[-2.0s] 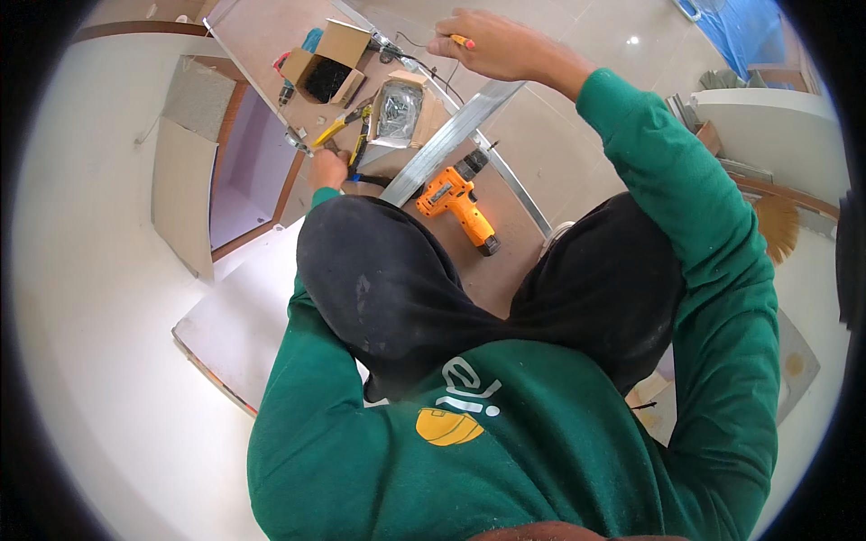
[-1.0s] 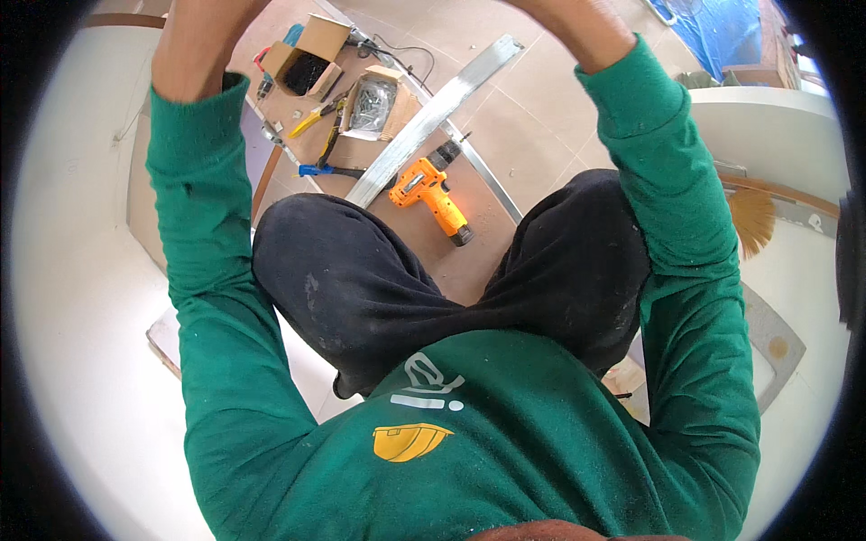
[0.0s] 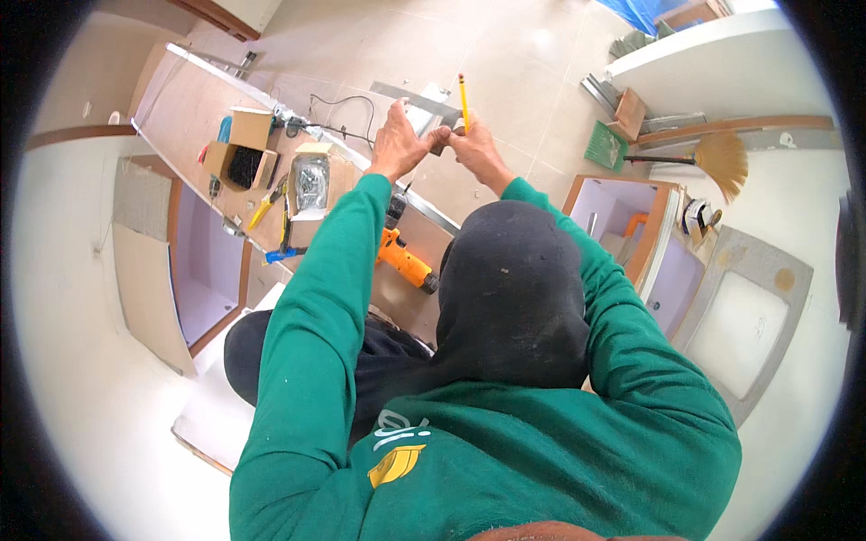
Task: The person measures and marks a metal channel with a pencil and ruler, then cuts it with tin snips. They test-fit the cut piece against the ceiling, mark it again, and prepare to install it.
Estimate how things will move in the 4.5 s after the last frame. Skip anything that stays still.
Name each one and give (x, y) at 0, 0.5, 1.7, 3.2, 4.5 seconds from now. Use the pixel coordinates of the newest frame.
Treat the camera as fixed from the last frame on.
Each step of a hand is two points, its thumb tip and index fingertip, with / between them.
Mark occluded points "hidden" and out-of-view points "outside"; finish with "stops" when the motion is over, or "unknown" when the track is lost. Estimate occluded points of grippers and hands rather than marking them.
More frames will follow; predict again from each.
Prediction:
galvanized metal channel: (306, 270) (316, 250) (347, 221) (329, 251) (323, 238)
steel try square: (430, 107) (433, 107) (441, 102) (447, 101) (484, 122)
yellow pencil: (464, 103) (476, 115) (483, 108) (502, 122) (536, 161)
left hand: (451, 129)/(402, 101) (453, 168)/(440, 112) (455, 155)/(450, 115) (463, 158)/(464, 119) (324, 262)/(313, 233)
right hand: (440, 129)/(448, 119) (454, 140)/(455, 138) (464, 125)/(459, 128) (472, 111)/(473, 108) (497, 143)/(492, 145)

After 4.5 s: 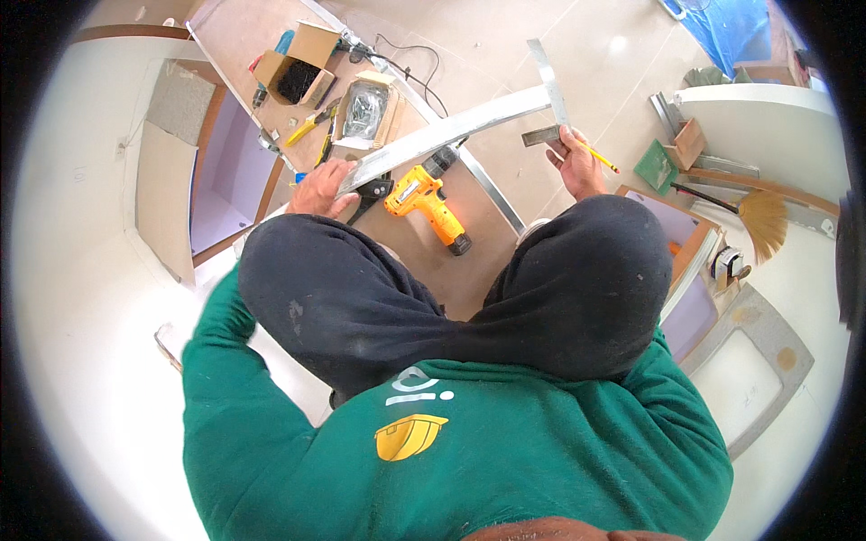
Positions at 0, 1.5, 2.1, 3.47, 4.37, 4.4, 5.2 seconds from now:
galvanized metal channel: (363, 170) (292, 12) (220, 41) outside outside outside outside
steel try square: (556, 103) outside (218, 11) (215, 10) (254, 9) (255, 10) outside
yellow pencil: (597, 156) (609, 13) (518, 48) (531, 65) outside outside (642, 19)
left hand: (357, 196)/(354, 164) (312, 100)/(232, 30) (356, 106)/(167, 62) (360, 112)/(231, 22) (378, 121)/(272, 19) (380, 124)/(275, 21) (354, 92)/(244, 8)
right hand: (564, 126)/(558, 127) outside (267, 36)/(313, 30) (300, 37)/(347, 33) outside outside outside

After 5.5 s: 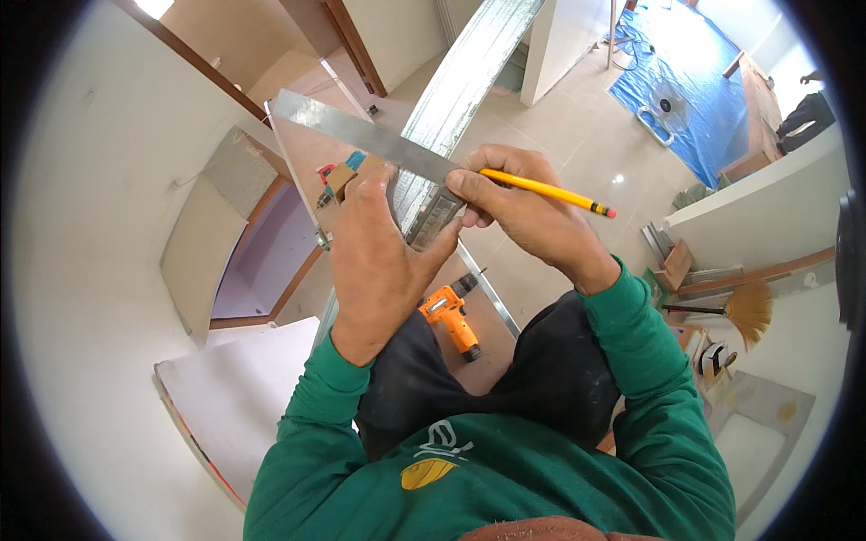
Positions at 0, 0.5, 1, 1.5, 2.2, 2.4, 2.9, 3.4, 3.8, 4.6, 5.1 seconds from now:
galvanized metal channel: (428, 142) (424, 151) (430, 171) (439, 161) (453, 152) (452, 155) (449, 168) (350, 219) (346, 236) (313, 255) (275, 289)
steel try square: (409, 156) (411, 169) (447, 178) (462, 161) (418, 171) (418, 173) (461, 185) (548, 160) (506, 263) (398, 254) (341, 222)
yellow pencil: (544, 191) (562, 212) (601, 201) (614, 181) (536, 203) (530, 214) (611, 231) (621, 197) (556, 251) (422, 224) (342, 211)
left hand: (450, 222)/(391, 166) (444, 239)/(385, 181) (442, 251)/(397, 187) (442, 251)/(416, 182) (453, 254)/(429, 190) (456, 252)/(428, 193) (449, 250)/(423, 187) (355, 249)/(334, 202) (346, 259)/(336, 222) (321, 272)/(301, 247) (291, 308)/(268, 297)
right hand: (451, 176)/(456, 190) (445, 191)/(450, 204) (449, 213)/(454, 226) (457, 204)/(455, 217) (470, 191)/(456, 171) (464, 200)/(453, 176) (467, 210)/(463, 218) (574, 175)/(573, 177) (549, 259)/(552, 263) (442, 255)/(450, 257) (360, 231)/(368, 233)

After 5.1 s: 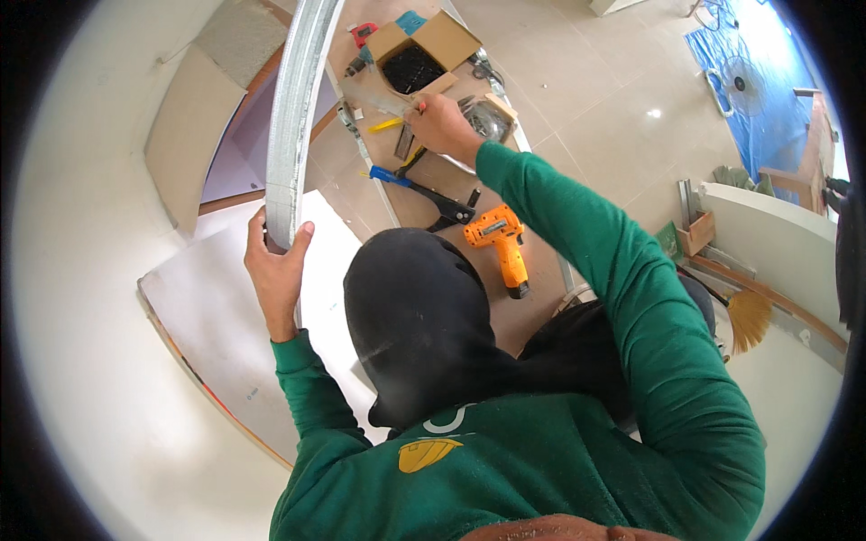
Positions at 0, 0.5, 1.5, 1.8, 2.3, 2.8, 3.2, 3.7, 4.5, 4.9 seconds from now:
galvanized metal channel: (283, 196) (329, 179) (327, 206) (335, 210) (346, 133) (365, 120) (364, 122) (371, 117) outside hidden
steel try square: (399, 111) (413, 106) (400, 106) (425, 155) stops
yellow pencil: (421, 104) (415, 136) stops
yellow-handled tin snips: (402, 138) (402, 138) (402, 138) (402, 138) (402, 138) (434, 121) (428, 96) (470, 59) (642, 23) (610, 6)
left hand: (307, 223)/(272, 206) (346, 200)/(317, 184) (351, 225)/(321, 217) (361, 226)/(327, 216) (378, 142)/(352, 132) (386, 143)/(373, 129) (384, 143)/(371, 130) (387, 144)/(368, 129) outside outside
right hand: (406, 114)/(415, 116) (418, 118)/(426, 108) (445, 125)/(445, 123) (459, 111)/(455, 104) (404, 151)/(404, 168) (395, 139)/(401, 139) (397, 135)/(408, 133) (432, 108)/(441, 97) (577, 82)/(578, 54) (516, 89)/outside

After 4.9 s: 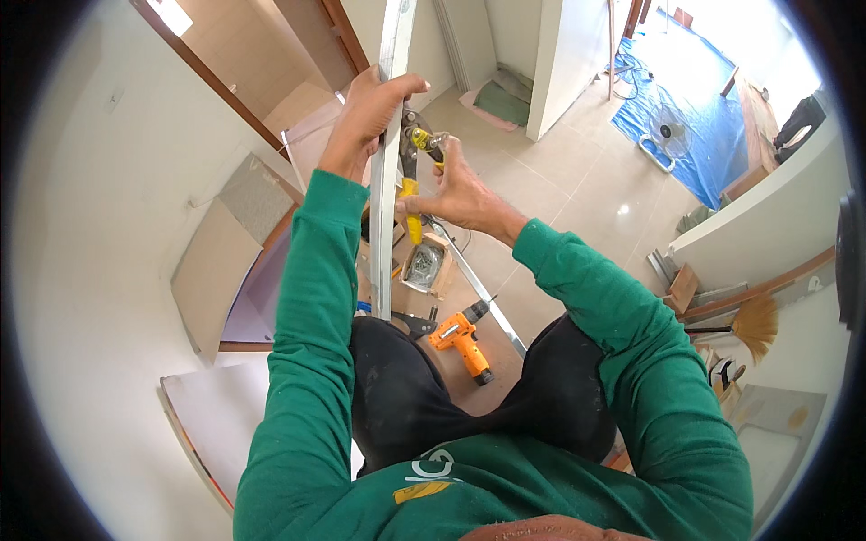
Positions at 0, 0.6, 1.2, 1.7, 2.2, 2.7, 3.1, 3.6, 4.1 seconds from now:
galvanized metal channel: (391, 81) (377, 75) (398, 105) (414, 106) (405, 104) (405, 107) (403, 109) (403, 108) (410, 113)
yellow-handled tin snips: (414, 149) (477, 140) (480, 151) (462, 146) (458, 144) (458, 146) (462, 146) (460, 145) (470, 139)
left hand: (424, 82)/(410, 87) (400, 79)/(362, 76) (413, 115)/(383, 125) (431, 115)/(405, 111) (426, 109)/(405, 114) (426, 112)/(404, 114) (428, 122)/(401, 113) (403, 130)/(396, 102) (415, 133)/(405, 115)
right hand: (395, 208)/(437, 145) (483, 140)/(468, 151) (478, 186)/(483, 173) (473, 184)/(476, 161) (469, 188)/(471, 153) (469, 188)/(474, 156) (473, 190)/(477, 158) (477, 184)/(482, 170) (483, 173)/(499, 171)

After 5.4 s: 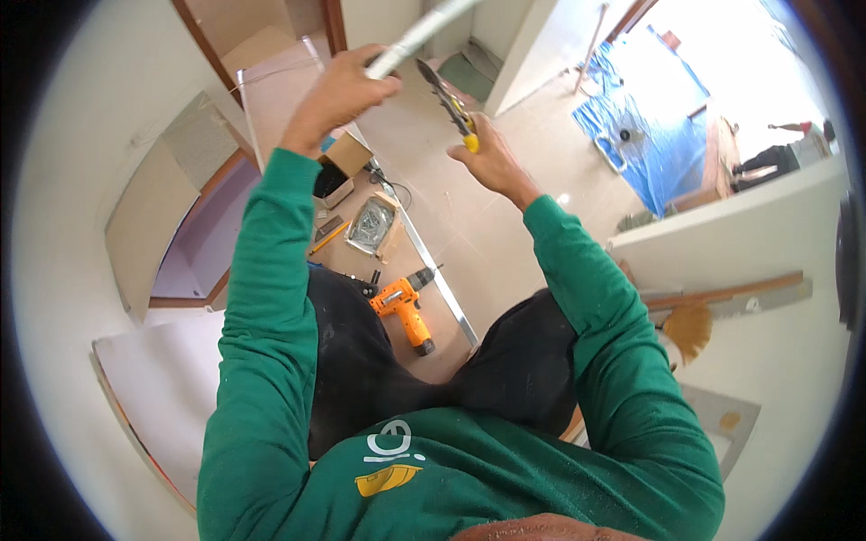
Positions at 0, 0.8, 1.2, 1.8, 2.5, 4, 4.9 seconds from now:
galvanized metal channel: (386, 62) (430, 71) (447, 73) (454, 71) hidden (443, 124) (489, 72)
yellow-handled tin snips: (452, 107) (469, 108) (480, 104) (485, 106) hidden (441, 361) (441, 361)
left hand: (396, 83)/(395, 67) (417, 94)/(422, 60) (433, 99)/(441, 57) (441, 95)/(448, 51) (420, 85)/(416, 61) (433, 148)/(432, 114) outside
right hand: (451, 151)/(466, 122) (463, 144)/(478, 121) (473, 135)/(486, 102) (475, 133)/(489, 108) (481, 131)/(486, 121) (530, 194)/(527, 174) (650, 71)/(633, 73)

